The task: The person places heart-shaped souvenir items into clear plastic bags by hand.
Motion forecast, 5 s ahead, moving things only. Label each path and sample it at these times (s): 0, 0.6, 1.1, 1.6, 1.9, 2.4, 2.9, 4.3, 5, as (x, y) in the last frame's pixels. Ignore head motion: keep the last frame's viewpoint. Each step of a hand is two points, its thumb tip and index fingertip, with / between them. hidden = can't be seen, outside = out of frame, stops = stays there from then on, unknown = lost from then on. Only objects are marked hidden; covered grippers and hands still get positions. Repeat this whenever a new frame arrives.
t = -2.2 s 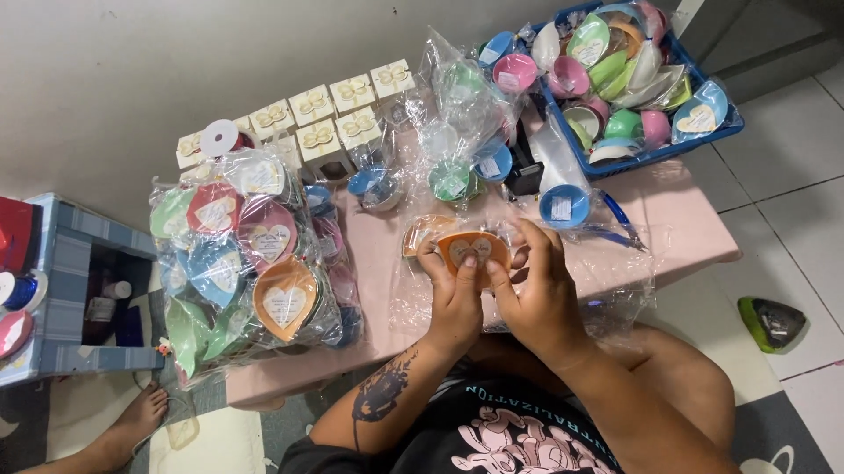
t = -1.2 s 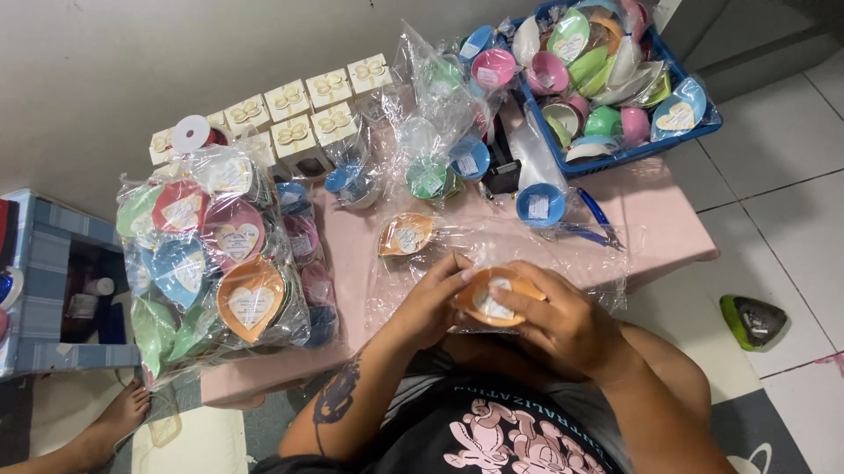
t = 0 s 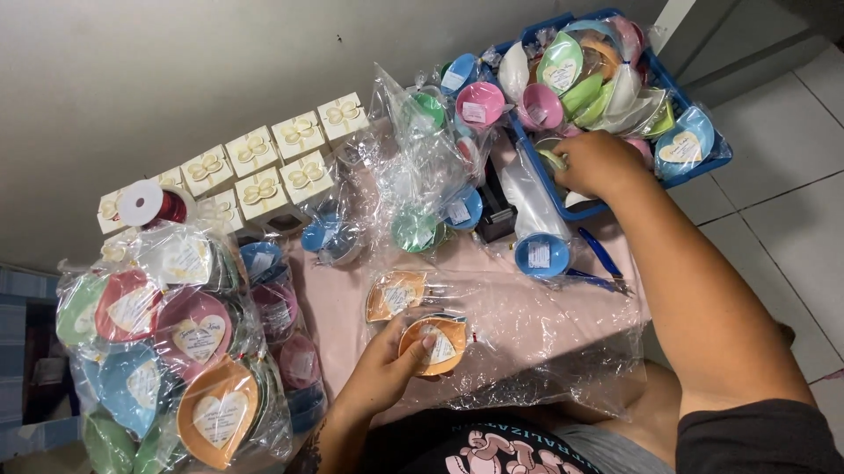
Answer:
stack of orange leaf-shaped dishes: (434, 345) (444, 336) (445, 350) (453, 403) (455, 435) (456, 456) outside hidden hidden
light green leaf-shaped dish: (554, 158) (588, 134) (473, 344) (473, 396) (476, 412) (480, 435) (519, 455) (635, 352) (550, 343)
left hand: (431, 338)/(439, 314) (442, 329)/(451, 311) (458, 336)/(458, 305) (468, 378)/(476, 350) (468, 397)/(476, 373) (462, 392)/(476, 381) (498, 411)/(508, 408) (613, 304)/(631, 317) (578, 304)/(614, 271)
right hand: (560, 176)/(554, 155) (605, 130)/(592, 101) (486, 313)/(463, 297) (468, 411)/(463, 385) (483, 468)/(463, 417) outside/(476, 454) outside/(511, 466) (667, 384)/(651, 355) (581, 352)/(570, 330)

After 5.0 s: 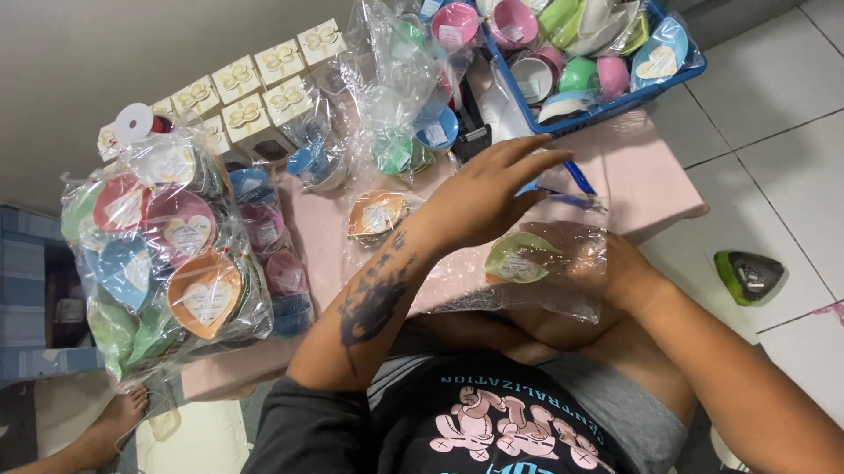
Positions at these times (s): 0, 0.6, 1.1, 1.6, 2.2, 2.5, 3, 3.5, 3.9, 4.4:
stack of orange leaf-shaped dishes: hidden (460, 256) (428, 275) hidden hidden hidden hidden hidden hidden hidden
light green leaf-shaped dish: (521, 258) (475, 237) (441, 256) (401, 258) (398, 263) (396, 260) (391, 259) (403, 258) (399, 262) (386, 265)
clear plastic bag: (488, 257) (495, 248) (494, 250) (502, 249) (502, 257) stops
left hand: (533, 197)/(562, 157) (372, 259)/(354, 221) (371, 258)/(356, 222) (380, 260)/(366, 220) (394, 282)/(374, 225) (399, 287)/(373, 227) (388, 263)/(372, 220) (393, 245)/(390, 203) (394, 238)/(399, 200) (371, 227)/(368, 195)
right hand: (551, 266)/(540, 244) (514, 264)/(475, 234) (466, 272)/(441, 248) (431, 273)/(425, 256) (429, 265)/(425, 240) (423, 274)/(420, 234) (411, 263)/(401, 253) (429, 256)/(419, 232) (420, 260)/(411, 239) (419, 250)/(414, 241)

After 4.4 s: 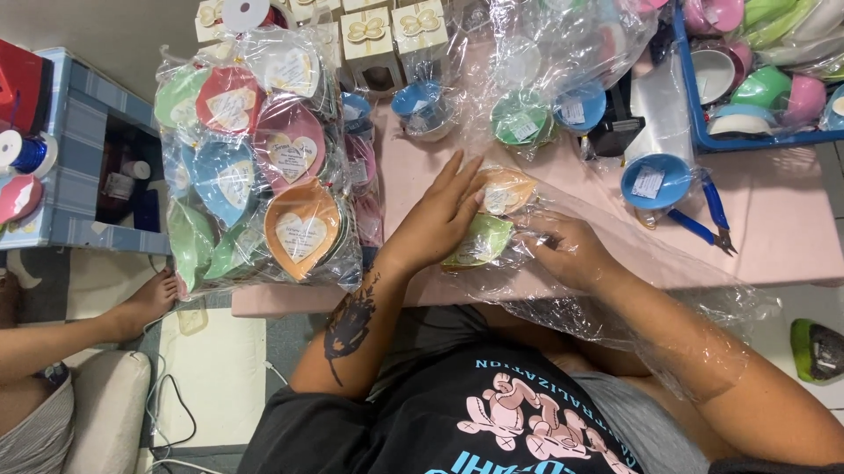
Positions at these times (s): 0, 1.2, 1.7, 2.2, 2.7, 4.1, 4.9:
left hand: (483, 198)/(484, 159) (481, 222)/(481, 176) (490, 229)/(484, 178) (491, 233)/(506, 186) (488, 218)/(494, 174) (481, 241)/(485, 191) (502, 234)/(501, 188)
right hand: (520, 235)/(512, 222) (538, 230)/(553, 201) (540, 226)/(540, 195) (522, 203)/(517, 188) (527, 246)/(529, 223) (503, 232)/(495, 223) (538, 252)/(530, 215)

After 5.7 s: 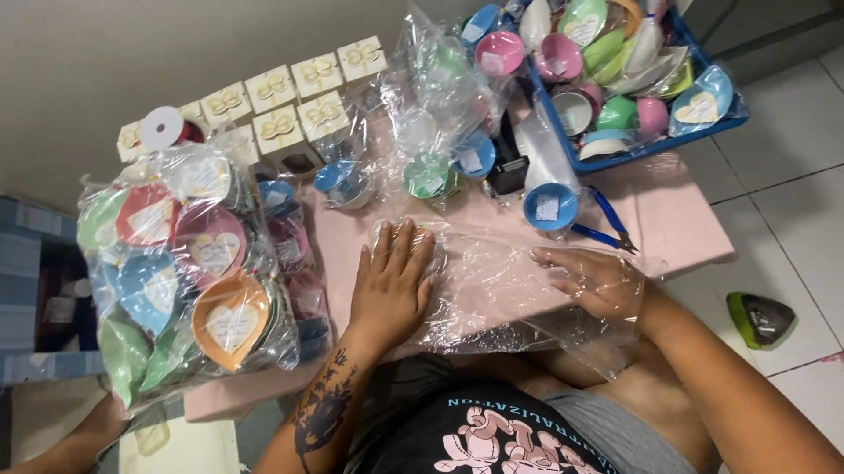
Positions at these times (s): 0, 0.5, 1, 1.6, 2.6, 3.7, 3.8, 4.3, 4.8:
blue plastic basket of dishes: (628, 72) (628, 72) (628, 72) (628, 72) (633, 76) (638, 113) (640, 106) (626, 94) (626, 94)
wrapped white leaf-shaped dish: (654, 76) (654, 76) (640, 78) (618, 88) (662, 84) stops
bunch of wrapped green and blue bowls: (480, 24) (480, 24) (480, 24) (480, 24) (480, 24) (480, 24) (480, 24) (489, 18) (472, 40)
left hand: (433, 279)/(430, 238) (433, 278)/(429, 231) (430, 279)/(425, 231) (430, 280)/(426, 232) (433, 278)/(427, 230) (430, 279)/(426, 230) (430, 279)/(426, 230) (435, 273)/(427, 237) (425, 262)/(428, 236)
right hand: (552, 283)/(534, 254) (699, 116)/(697, 88) (623, 95)/(659, 47) (620, 106)/(624, 87) (656, 163)/(646, 162) (678, 170)/(693, 178) (683, 127)/(702, 139) (481, 28)/outside (460, 63)/(464, 42)

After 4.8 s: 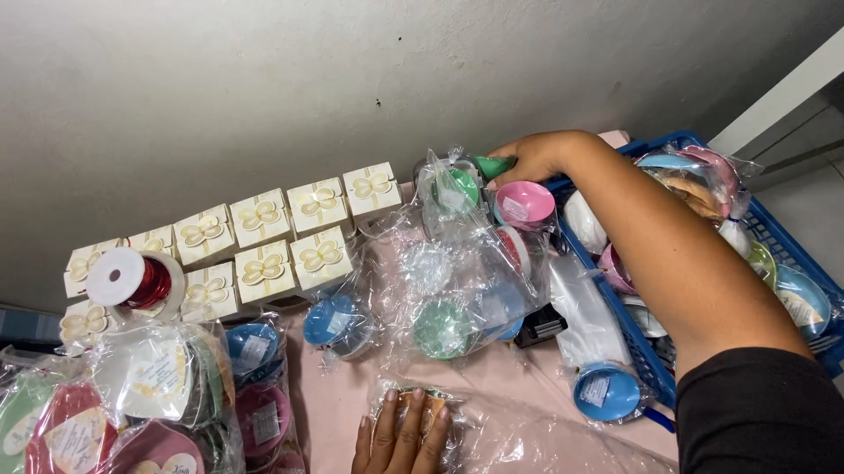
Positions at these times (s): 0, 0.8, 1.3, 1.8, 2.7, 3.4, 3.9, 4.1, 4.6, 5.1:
crumpled clear plastic bag: (451, 257) (451, 257) (451, 257) (451, 257) (451, 257) (451, 257) (451, 257) (468, 347) (502, 423) outside
bunch of wrapped green and blue bowls: (501, 167) (501, 179) (505, 141) (531, 115) (505, 288) stops
wrapped pink bowl with blue dish: (524, 204) (524, 204) (524, 204) (524, 204) (513, 199) (505, 162) (465, 249) (463, 238) stops
left hand: (441, 441)/(446, 406) (456, 471)/(445, 408) (455, 465)/(446, 410) (453, 473)/(447, 408) (453, 470)/(447, 407) (452, 468)/(445, 407) (450, 470)/(448, 411) (456, 469)/(448, 405) outside/(432, 422) outside
right hand: (486, 190)/(488, 157) (499, 192)/(494, 172) (506, 161)/(502, 141) (528, 119)/(534, 79) (505, 208)/(486, 155) (492, 171)/(488, 137) (466, 308)/(463, 253) (490, 336)/(474, 289) outside outside

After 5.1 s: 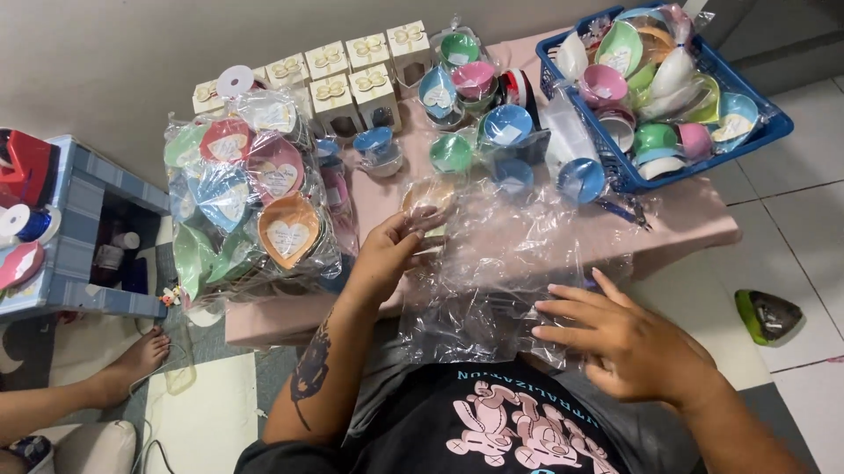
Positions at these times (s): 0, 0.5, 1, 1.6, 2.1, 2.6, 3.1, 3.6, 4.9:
crumpled clear plastic bag: (481, 276) (510, 291) (531, 265) (558, 257) (556, 265) (565, 247) (562, 236) (555, 235) (549, 112)
left hand: (425, 230)/(432, 209) (445, 278)/(462, 267) (457, 240)/(463, 227) (493, 234)/(499, 228) (528, 264)/(531, 254) (481, 257)/(482, 246) (419, 238)/(424, 246) (413, 251)/(404, 225) (439, 198)/(436, 189)
right hand: (591, 358)/(539, 333) (652, 239)/(644, 186) (640, 204)/(633, 207) (739, 181)/(789, 124) (613, 184)/(593, 102) (622, 131)/(615, 121) (648, 95)/(635, 104) (595, 161)/(598, 102) (678, 181)/(697, 115)

